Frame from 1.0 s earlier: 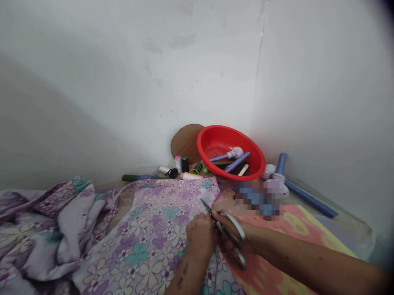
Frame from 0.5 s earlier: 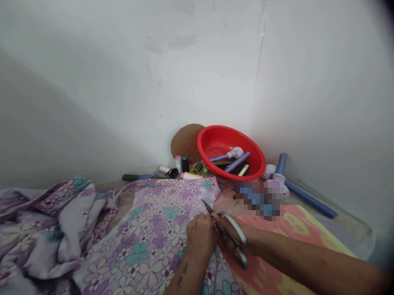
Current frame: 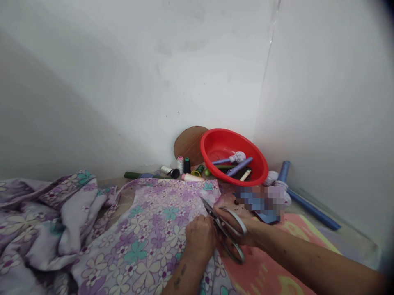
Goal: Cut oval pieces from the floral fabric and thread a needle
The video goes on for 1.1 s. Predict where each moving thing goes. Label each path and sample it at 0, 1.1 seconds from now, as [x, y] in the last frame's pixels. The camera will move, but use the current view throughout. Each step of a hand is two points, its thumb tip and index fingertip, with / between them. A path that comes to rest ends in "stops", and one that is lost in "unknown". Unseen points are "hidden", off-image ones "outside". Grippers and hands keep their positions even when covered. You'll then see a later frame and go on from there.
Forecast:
right hand: [217, 208]/[215, 230] [215, 207]/[219, 221]

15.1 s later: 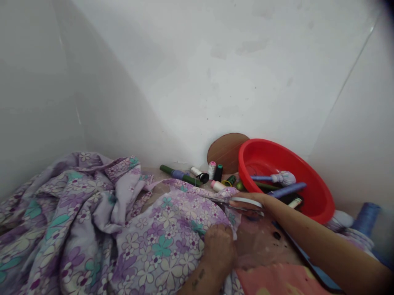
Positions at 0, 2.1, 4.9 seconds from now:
scissors with gray-white handles: [231, 202] [248, 245] [208, 220]
purple floral fabric: [145, 238] [136, 279] [96, 260]
left hand: [231, 243]/[230, 236] [103, 282]/[94, 261] [30, 215]/[25, 222]
right hand: [230, 203]/[238, 207] [252, 260]/[241, 244] [211, 230]/[210, 224]

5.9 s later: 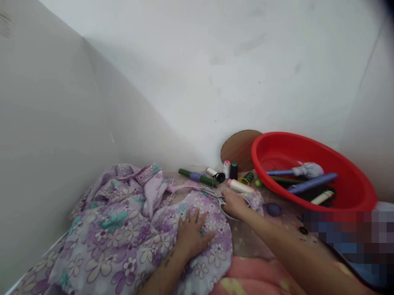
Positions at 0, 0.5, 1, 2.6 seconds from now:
scissors with gray-white handles: [220, 198] [206, 191] [228, 193] [238, 192]
purple floral fabric: [151, 234] [151, 234] [157, 216] [152, 227]
left hand: [212, 231]/[204, 212] [160, 217]/[162, 216] [180, 184]/[179, 186] [180, 267]/[190, 249]
right hand: [225, 204]/[223, 195] [212, 196]/[209, 188] [233, 201]/[232, 191] [243, 203]/[244, 193]

